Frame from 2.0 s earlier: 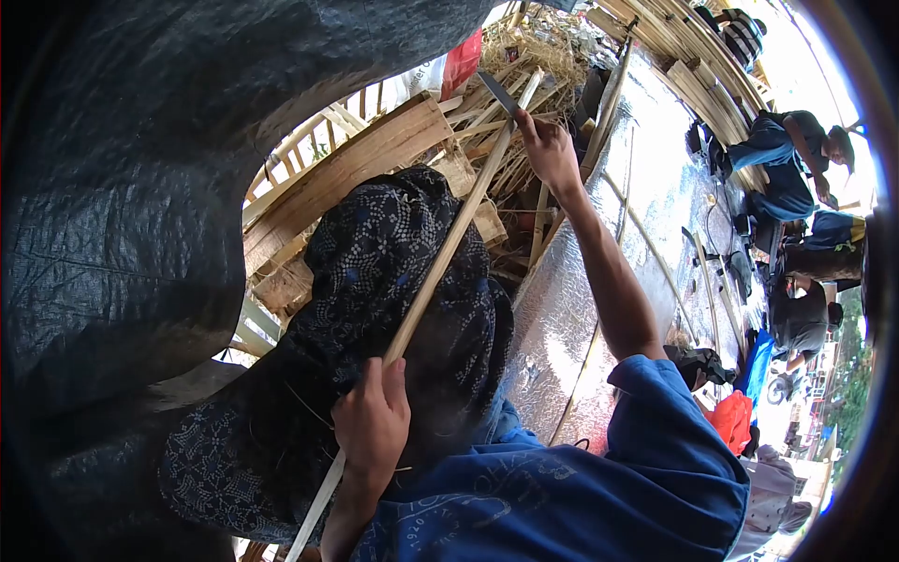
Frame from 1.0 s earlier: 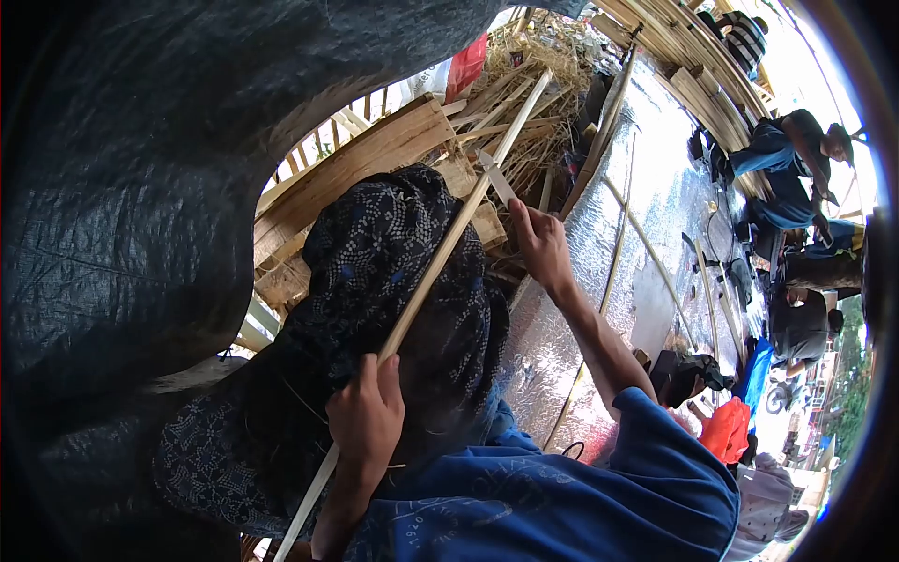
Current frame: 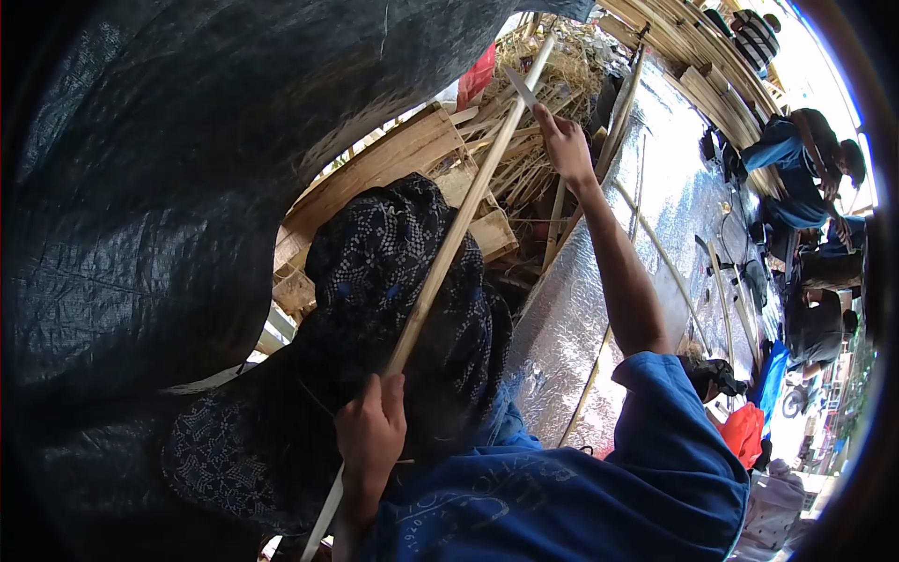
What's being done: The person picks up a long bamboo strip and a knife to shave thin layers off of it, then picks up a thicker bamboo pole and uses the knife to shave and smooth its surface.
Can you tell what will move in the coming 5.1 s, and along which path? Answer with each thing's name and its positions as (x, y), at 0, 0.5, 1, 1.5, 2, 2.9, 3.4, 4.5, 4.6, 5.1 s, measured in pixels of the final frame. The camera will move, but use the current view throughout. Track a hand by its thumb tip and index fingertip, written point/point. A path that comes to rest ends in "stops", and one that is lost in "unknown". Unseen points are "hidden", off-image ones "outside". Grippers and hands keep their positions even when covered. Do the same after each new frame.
long bamboo strip: (442, 264) (439, 265) (437, 264) (446, 243) (446, 237) (442, 244) (445, 248) (446, 245) (444, 249) (436, 253)
green-handled knife: (531, 101) (506, 112) (503, 123) (522, 121) (500, 100) (469, 150) (478, 152) (511, 143) (517, 135) (498, 127)
left hand: (396, 379)/(385, 400) (400, 376)/(390, 397) (400, 377)/(389, 396) (407, 380)/(400, 400) (401, 378)/(395, 398) (404, 376)/(400, 393) (406, 379)/(400, 398) (410, 381)/(403, 404) (403, 381)/(401, 405) (404, 357)/(396, 376)
right hand: (539, 108)/(538, 131) (517, 119)/(535, 153) (514, 130)/(530, 166) (529, 122)/(537, 157) (507, 95)/(505, 110) (494, 140)/(493, 172) (503, 146)/(502, 178) (529, 135)/(523, 151) (530, 137)/(518, 154) (509, 134)/(513, 148)

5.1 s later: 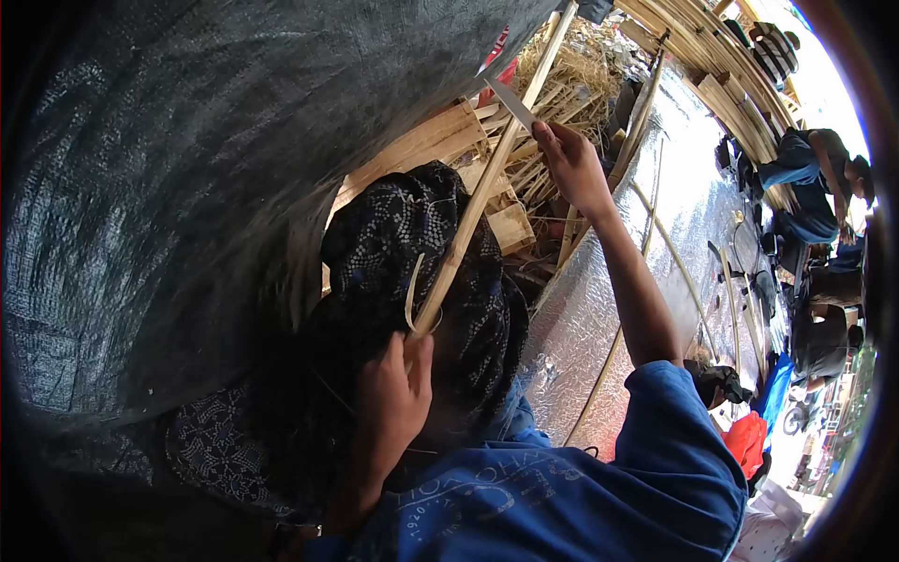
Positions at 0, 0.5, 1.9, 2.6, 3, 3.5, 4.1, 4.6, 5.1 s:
long bamboo strip: (464, 236) (454, 250) (450, 263) (468, 253) (473, 244) (470, 236) (464, 237) (483, 247) (460, 269)
green-handled knife: (527, 118) (514, 143) (491, 225) (540, 163) (516, 181) (492, 193) (485, 204) (496, 212) (518, 126)
left hand: (426, 340)/(415, 360) (413, 312)/(395, 337) (421, 328)/(406, 355) (428, 340)/(417, 353) (425, 350)/(412, 364) (432, 339)/(419, 355) (425, 349)/(413, 363) (432, 361)/(420, 375) (414, 418)/(407, 439)
right hand: (538, 125)/(540, 141) (528, 146)/(527, 172) (499, 223)/(497, 227) (537, 182)/(532, 182) (526, 189)/(522, 199) (503, 198)/(499, 192) (507, 203)/(500, 202) (508, 207)/(505, 210) (523, 146)/(527, 154)

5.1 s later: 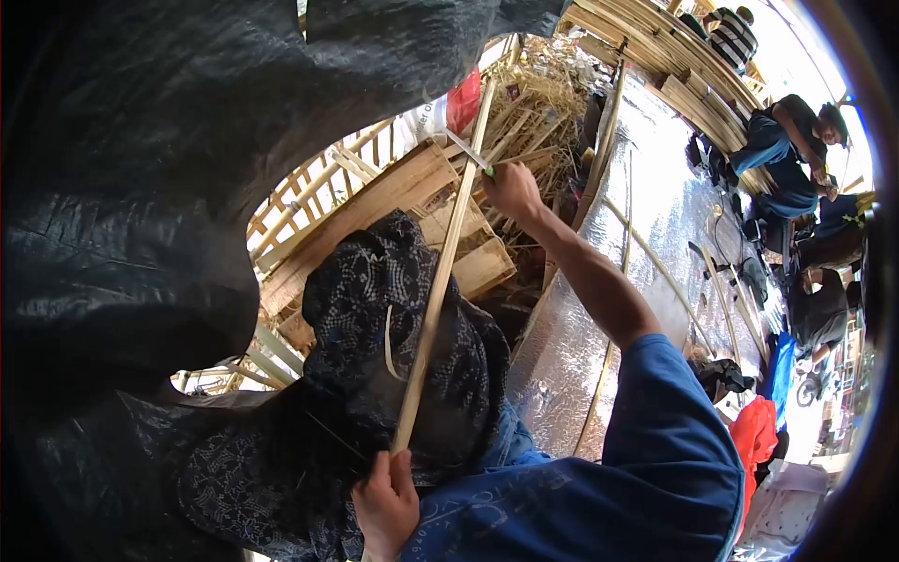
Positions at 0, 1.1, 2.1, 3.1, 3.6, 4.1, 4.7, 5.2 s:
long bamboo strip: (434, 309) (433, 325) (393, 302) (408, 276) (416, 267) (412, 274) (415, 271) (412, 262)
green-handled knife: (480, 162) (499, 171) (443, 226) (464, 167) (459, 186) (421, 284) (437, 224) (438, 218)
left hand: (405, 453)/(401, 474) (392, 436)/(390, 453) (379, 345)/(374, 360) (385, 379)/(377, 397) (393, 378)/(386, 401) (393, 378)/(386, 393) (399, 363)/(391, 371) (396, 361)/(388, 370)
right hand: (488, 181)/(493, 188) (503, 177)/(509, 179) (452, 238)/(456, 241) (474, 193)/(477, 198) (464, 212)/(459, 206) (451, 245)/(448, 248) (453, 229)/(451, 218) (457, 219)/(452, 220)

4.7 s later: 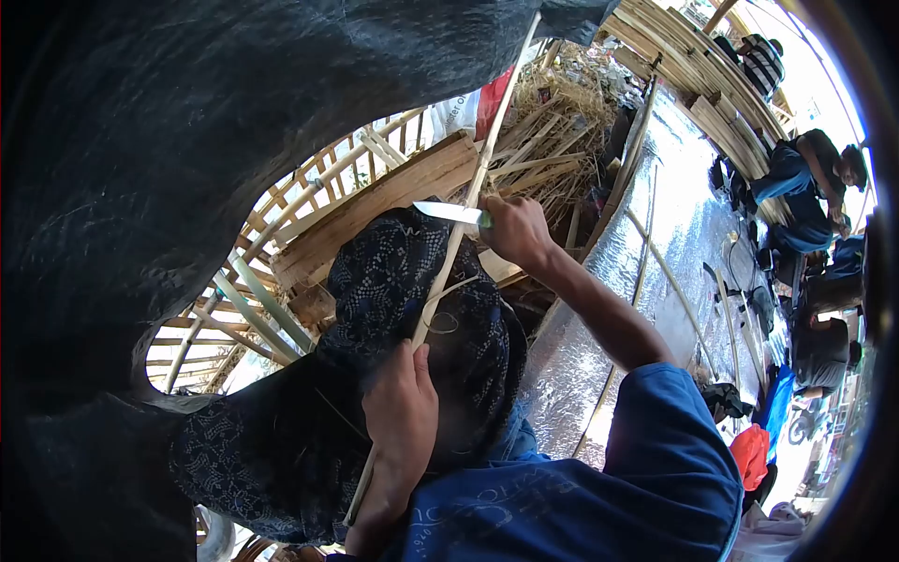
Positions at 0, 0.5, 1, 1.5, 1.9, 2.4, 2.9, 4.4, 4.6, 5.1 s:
long bamboo strip: (449, 257) (447, 248) (448, 256) (449, 240) (456, 228) (447, 217) (488, 238) (465, 237) (471, 236) (472, 234)
green-handled knife: (471, 215) (472, 209) (459, 243) (490, 160) (457, 236) (486, 167) (575, 139) (526, 124) (488, 209) (502, 174)
left hand: (423, 348)/(413, 356) (420, 345)/(410, 354) (419, 352)/(409, 361) (422, 348)/(413, 361) (422, 352)/(413, 368) (424, 353)/(415, 379) (433, 386)/(436, 402) (427, 380)/(422, 395) (431, 384)/(427, 401) (434, 383)/(428, 402)
right hand: (486, 221)/(485, 210) (491, 211)/(486, 212) (485, 221)/(483, 222) (502, 181)/(502, 177) (495, 191)/(493, 192) (499, 170)/(503, 172) (570, 154)/(567, 152) (545, 124)/(541, 127) (511, 200)/(506, 194) (516, 185)/(518, 189)

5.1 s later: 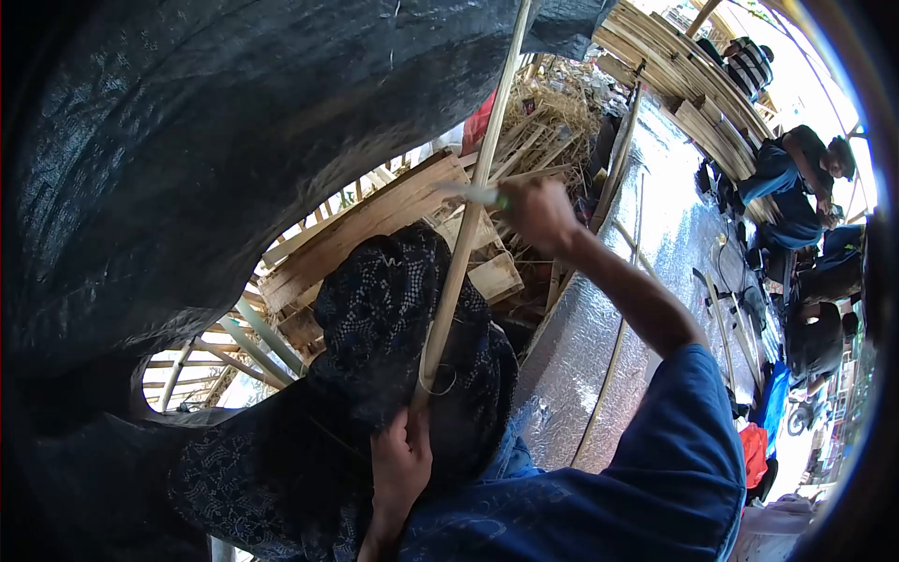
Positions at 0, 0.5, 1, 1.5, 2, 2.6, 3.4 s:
long bamboo strip: (459, 260) (472, 266) (471, 266) (467, 288) (454, 276) (448, 279) (456, 288)
green-handled knife: (487, 197) (514, 165) (536, 194) (532, 185) (486, 283) (464, 263) (462, 286)
left hand: (426, 409)/(421, 427) (423, 416)/(419, 421) (428, 404)/(426, 422) (417, 418)/(404, 429) (421, 370)/(409, 391) (426, 367)/(417, 386) (437, 378)/(428, 388)
right hand: (502, 207)/(504, 210) (526, 190)/(520, 193) (530, 196)/(534, 218) (499, 195)/(486, 209) (474, 285)/(478, 290) (470, 264)/(474, 255) (483, 290)/(478, 290)

